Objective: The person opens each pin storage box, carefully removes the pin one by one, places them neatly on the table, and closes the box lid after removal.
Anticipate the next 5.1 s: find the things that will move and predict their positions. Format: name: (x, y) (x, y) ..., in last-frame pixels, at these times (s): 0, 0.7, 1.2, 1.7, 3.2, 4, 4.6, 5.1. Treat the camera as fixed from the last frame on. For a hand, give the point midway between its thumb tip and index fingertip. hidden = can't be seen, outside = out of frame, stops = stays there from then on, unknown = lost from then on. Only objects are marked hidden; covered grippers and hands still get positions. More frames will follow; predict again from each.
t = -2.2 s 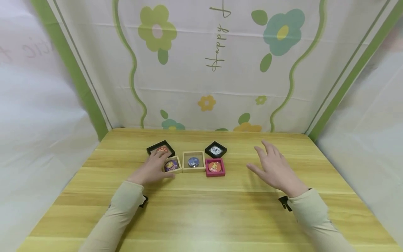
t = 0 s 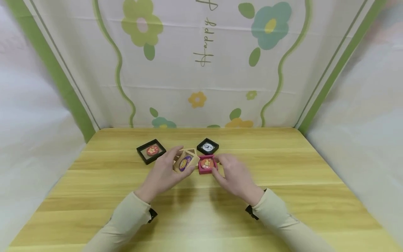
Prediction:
small beige pin box: (186, 163) (193, 168) (195, 170) (198, 171) (200, 173) stops
purple round pin: (186, 164) (193, 169) (195, 171) (197, 171) (199, 173) stops
left hand: (188, 159) (196, 165) (198, 168) (201, 171) (204, 172) stops
right hand: (213, 165) (203, 174) (202, 177) (204, 175) (203, 180) stops

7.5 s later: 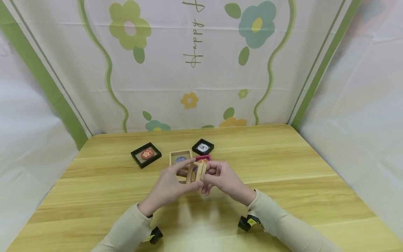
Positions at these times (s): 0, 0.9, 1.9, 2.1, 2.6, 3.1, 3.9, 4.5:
left hand: (200, 172) (192, 174) (195, 173) (194, 173) (194, 171) (194, 167) (188, 162) (183, 158)

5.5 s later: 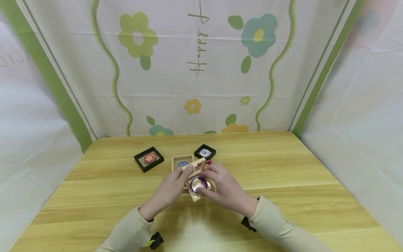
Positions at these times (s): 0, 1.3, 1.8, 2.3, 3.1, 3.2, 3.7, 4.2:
purple round pin: (200, 185) (202, 186) (215, 169) (229, 166) (226, 189) (226, 191) stops
right hand: (198, 186) (201, 186) (215, 170) (229, 166) (227, 189) (226, 191) (225, 193) (224, 186)

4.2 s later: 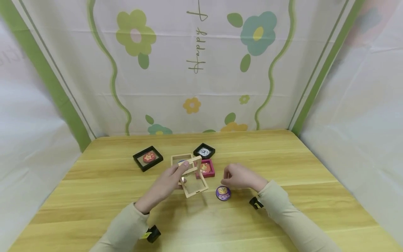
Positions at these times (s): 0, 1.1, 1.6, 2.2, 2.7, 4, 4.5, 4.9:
small beige pin box: (193, 178) (158, 169) (157, 171) (157, 171) (159, 171) (161, 174) stops
left hand: (188, 166) (154, 155) (154, 157) (154, 157) (156, 158) (157, 167) (160, 174) (161, 179)

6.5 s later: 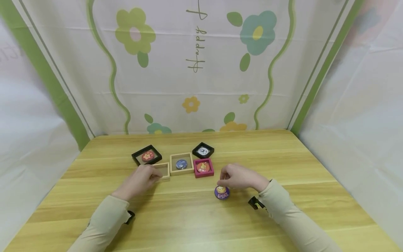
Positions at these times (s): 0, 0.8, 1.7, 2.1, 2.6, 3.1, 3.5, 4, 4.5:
left hand: (159, 182) (155, 182) (187, 167) (199, 167) (204, 170) (205, 170) (206, 172) (204, 169) (202, 169)
right hand: (219, 186) (219, 186) (221, 181) (222, 181) (221, 182) (221, 183) (221, 182) (223, 181) (223, 179)

